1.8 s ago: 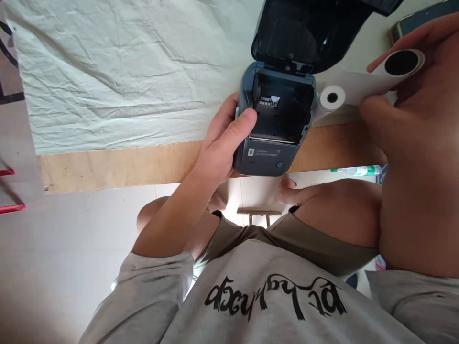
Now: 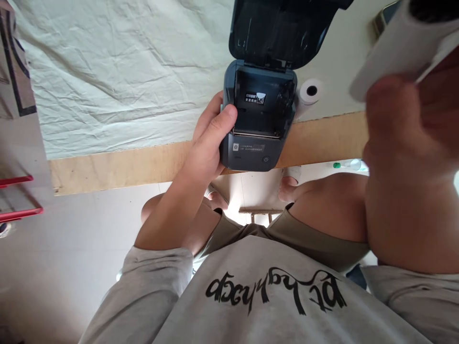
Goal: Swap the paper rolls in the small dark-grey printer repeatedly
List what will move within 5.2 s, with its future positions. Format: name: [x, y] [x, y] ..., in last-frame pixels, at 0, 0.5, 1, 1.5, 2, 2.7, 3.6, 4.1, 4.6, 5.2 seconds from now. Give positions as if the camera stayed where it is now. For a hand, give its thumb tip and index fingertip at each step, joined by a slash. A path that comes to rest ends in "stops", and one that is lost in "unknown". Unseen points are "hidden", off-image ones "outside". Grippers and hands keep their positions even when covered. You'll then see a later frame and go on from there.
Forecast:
thin paper roll with wide black core: hidden [271, 86] [261, 120] [260, 122] [264, 145] [258, 151] [254, 147] [258, 144] [260, 108] [263, 119]
left hand: [228, 99]/[252, 97] [233, 95]/[253, 94] [246, 122]/[246, 72] [247, 150]/[232, 65] [252, 151]/[233, 68] [237, 131]/[241, 90] [213, 112]/[231, 103] [216, 91]/[241, 95] [224, 105]/[243, 87] [239, 103]/[248, 96]

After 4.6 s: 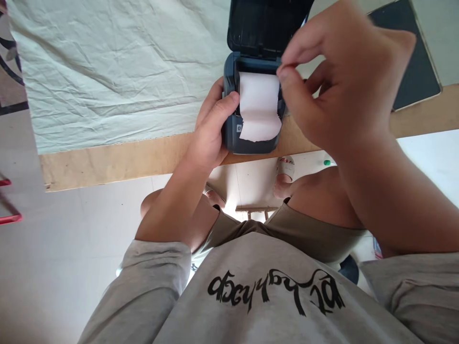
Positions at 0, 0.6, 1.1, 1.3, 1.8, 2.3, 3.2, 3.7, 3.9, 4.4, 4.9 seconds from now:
thin paper roll with wide black core: [259, 97] [261, 109] [345, 58] [383, 34] [346, 55] [335, 57] stops
white paper roll with narrow core: [300, 88] [300, 88] [300, 88] [300, 88] [300, 88] [300, 88] [304, 108] [340, 70] [281, 84] [257, 102] [260, 113]
left hand: [227, 93]/[243, 79] [241, 91]/[248, 85] [237, 88]/[246, 80] [234, 89]/[244, 81] [233, 90]/[244, 83] [237, 89]/[245, 82] [236, 92]/[245, 82] [237, 89]/[245, 80] [239, 85]/[246, 86] [237, 82]/[247, 91] [252, 123]/[250, 82]
right hand: [292, 79]/[280, 68] [269, 115]/[259, 82] unknown

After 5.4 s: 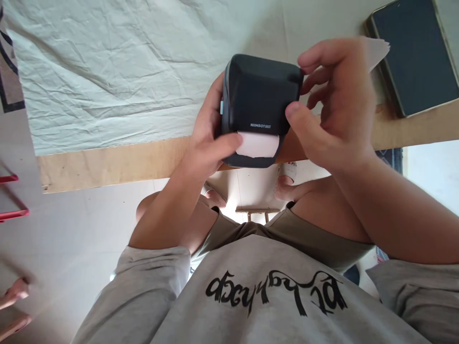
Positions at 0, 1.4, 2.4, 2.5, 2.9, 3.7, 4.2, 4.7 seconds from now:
small dark-grey printer: [260, 109] [255, 112] [252, 113] [252, 114] [255, 117] stops
thin paper roll with wide black core: [374, 52] [374, 52] [374, 52] [374, 52] [374, 52] [374, 52] [374, 52] [342, 65]
white paper roll with narrow core: [258, 144] [253, 144] [256, 111] [257, 112] [261, 122] [331, 105] [305, 110] [305, 110]
left hand: [236, 119]/[247, 85] [195, 83]/[249, 100] [231, 87]/[249, 95] [230, 86]/[249, 92] [236, 89]/[256, 107] [227, 85]/[254, 96] [228, 90]/[254, 93] [219, 85]/[253, 98]
right hand: [292, 115]/[295, 73] [275, 124]/[267, 63] [334, 19]/[310, 9] [309, 41]/[295, 40] [265, 123]/[270, 107] [298, 122]/[314, 111] [335, 102]/[346, 72] [333, 85]/[338, 38]

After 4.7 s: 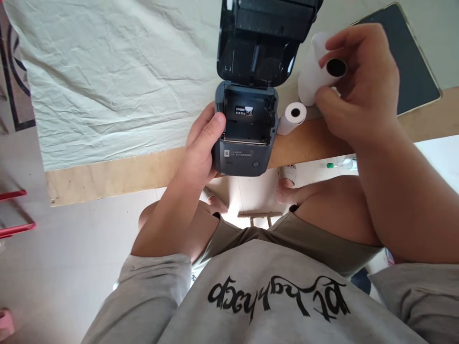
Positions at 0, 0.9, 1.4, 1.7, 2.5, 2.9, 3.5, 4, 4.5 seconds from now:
small dark-grey printer: [245, 126] [243, 126] [244, 126] [240, 127] [244, 127] [247, 125] [240, 126] [241, 128] [242, 117]
thin paper roll with wide black core: [320, 76] [325, 79] [354, 47] [271, 106] [247, 131] [250, 154] [242, 156] [242, 158] [247, 150]
left hand: [206, 102]/[240, 110] [213, 101]/[238, 111] [214, 103]/[239, 109] [231, 122]/[234, 113] [234, 159]/[221, 88] [234, 164]/[220, 89] [239, 130]/[232, 105] [236, 128]/[231, 106] [197, 114]/[223, 84]
right hand: [316, 93]/[315, 51] [312, 101]/[320, 58] [331, 79]/[354, 17] [276, 122]/[265, 94] [294, 98]/[299, 28] [343, 63]/[332, 49] [310, 99]/[300, 91] [271, 130]/[273, 99] [271, 124]/[274, 83]

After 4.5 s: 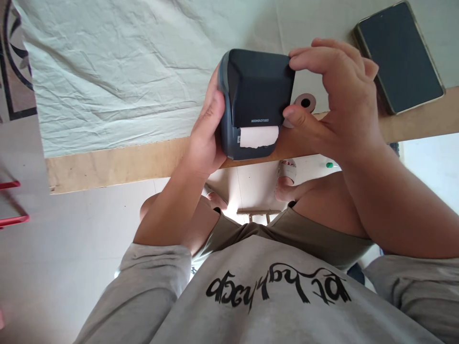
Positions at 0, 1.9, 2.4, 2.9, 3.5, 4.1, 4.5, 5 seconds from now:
small dark-grey printer: [255, 103] [253, 113] [254, 108] [254, 109] [254, 110] stops
thin paper roll with wide black core: [258, 137] [261, 115] [298, 92] [342, 65] stops
white paper roll with narrow core: [303, 105] [303, 105] [303, 105] [303, 105] [299, 102] [323, 56] [263, 92] [256, 118]
left hand: [214, 95]/[239, 68] [233, 87]/[247, 87] [227, 85]/[255, 86] [228, 84]/[258, 89] [229, 85]/[259, 90] [233, 99]/[243, 82] [239, 100]/[244, 85] [240, 109]/[238, 73]
right hand: [283, 111]/[288, 70] [273, 122]/[255, 83] unknown

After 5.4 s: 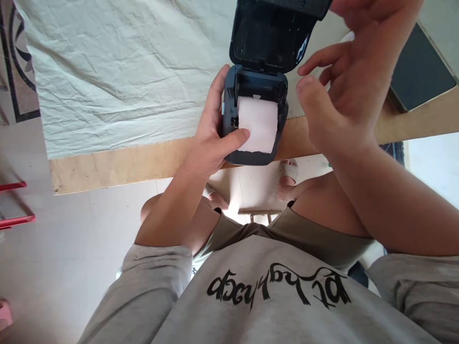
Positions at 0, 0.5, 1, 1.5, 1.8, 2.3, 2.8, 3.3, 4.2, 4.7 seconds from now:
white paper roll with narrow core: [257, 119] [254, 143] [254, 142] [252, 143] [253, 142] [251, 140] [256, 125] [261, 119] [288, 104] [307, 94]
left hand: [250, 132]/[238, 68] [243, 112]/[242, 83] [245, 116]/[243, 90] [244, 113]/[243, 90] [231, 101]/[243, 92] [223, 109]/[235, 92] [228, 99]/[241, 85] [244, 106]/[255, 88] [231, 103]/[237, 86] [233, 101]/[243, 83]
right hand: [313, 85]/[331, 13] [265, 120]/[266, 69] [262, 125]/[266, 71] [261, 126]/[264, 71] [263, 124]/[263, 74] [262, 133]/[260, 73] [272, 110]/[276, 60] [271, 107]/[269, 96] unknown

